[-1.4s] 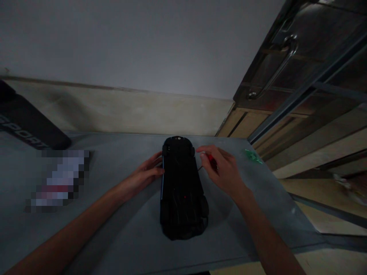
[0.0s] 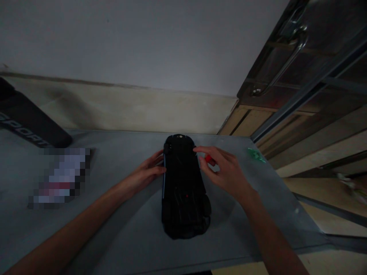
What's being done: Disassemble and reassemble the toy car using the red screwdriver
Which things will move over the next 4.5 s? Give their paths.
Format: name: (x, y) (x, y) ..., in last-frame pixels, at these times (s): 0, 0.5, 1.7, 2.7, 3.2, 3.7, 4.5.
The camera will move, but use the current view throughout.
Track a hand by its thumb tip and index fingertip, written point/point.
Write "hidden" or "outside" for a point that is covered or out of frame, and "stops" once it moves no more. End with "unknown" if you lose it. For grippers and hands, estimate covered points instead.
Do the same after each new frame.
red screwdriver: (208, 160) (211, 158) (211, 158) (213, 159) (214, 160) (214, 155) (175, 161)
right hand: (201, 157)/(190, 153) (203, 157)/(195, 152) (206, 157)/(194, 152) (202, 155)/(195, 154) (202, 156)/(197, 153) (201, 150)/(203, 152) (165, 161)/(163, 159)

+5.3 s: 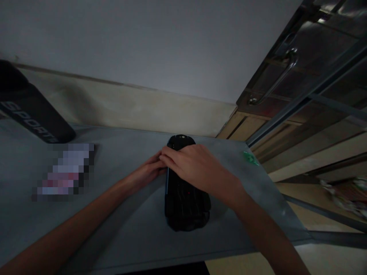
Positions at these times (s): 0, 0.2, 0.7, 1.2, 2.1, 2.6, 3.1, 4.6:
right hand: (164, 158)/(166, 160) (163, 162)/(159, 162) (165, 158)/(163, 159) (162, 157)/(163, 158) (160, 163)/(157, 163) (163, 160)/(161, 160) stops

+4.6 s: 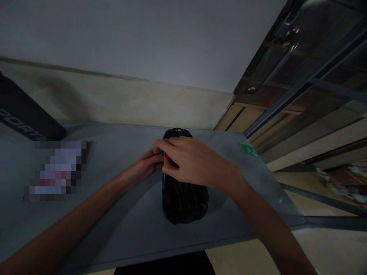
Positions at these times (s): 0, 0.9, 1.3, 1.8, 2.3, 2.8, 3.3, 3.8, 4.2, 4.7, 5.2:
red screwdriver: (167, 158) (165, 156) (164, 155) (160, 148) (208, 136) hidden hidden hidden hidden hidden hidden
left hand: (166, 158)/(166, 155) (166, 157)/(165, 156) (167, 156)/(165, 155) (167, 156)/(166, 155) (169, 157)/(172, 146) (169, 157)/(173, 145) (165, 153)/(167, 141) (161, 154)/(164, 141) stops
right hand: (161, 157)/(156, 156) (160, 155)/(157, 157) (159, 156)/(154, 155) (157, 149)/(157, 146) (200, 132)/(198, 133) (196, 156)/(193, 151) (194, 151)/(193, 151) stops

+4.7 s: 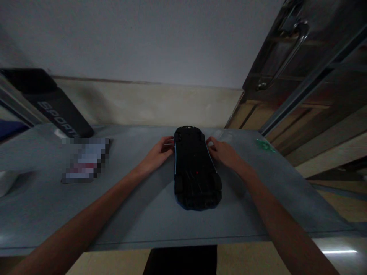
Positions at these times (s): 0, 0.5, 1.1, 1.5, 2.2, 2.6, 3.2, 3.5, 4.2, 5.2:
left hand: (173, 151)/(175, 140) (173, 151)/(175, 140) (174, 151)/(176, 140) (174, 152)/(176, 140) (174, 152)/(177, 140) (174, 152)/(176, 140) (173, 152)/(177, 139) (174, 150)/(176, 140) (179, 146)/(178, 139) (178, 146)/(178, 139)
right hand: (206, 147)/(203, 146) (205, 147)/(203, 147) (206, 147)/(203, 147) (206, 147)/(203, 147) (206, 147)/(203, 147) (205, 147)/(203, 146) (205, 149)/(203, 147) (205, 150)/(203, 148) (207, 143)/(205, 142) (214, 131)/(216, 127)

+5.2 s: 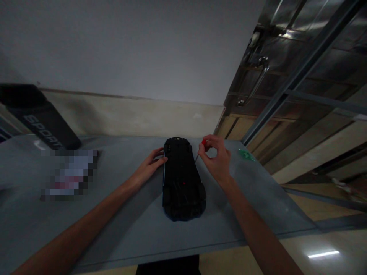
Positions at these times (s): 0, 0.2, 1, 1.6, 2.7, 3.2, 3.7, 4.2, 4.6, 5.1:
right hand: (199, 144)/(201, 139) (197, 145)/(199, 142) (196, 146)/(196, 141) (194, 146)/(191, 142) stops

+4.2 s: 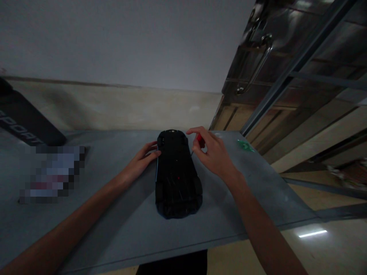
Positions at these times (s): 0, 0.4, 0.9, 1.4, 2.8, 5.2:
red screwdriver: (198, 139) (199, 141) (199, 138) (199, 140) (196, 140) (161, 140)
right hand: (193, 142)/(184, 136) (189, 139)/(185, 137) (190, 139)/(186, 136) (193, 143)/(185, 135) (193, 146)/(183, 139) (153, 145)/(158, 148)

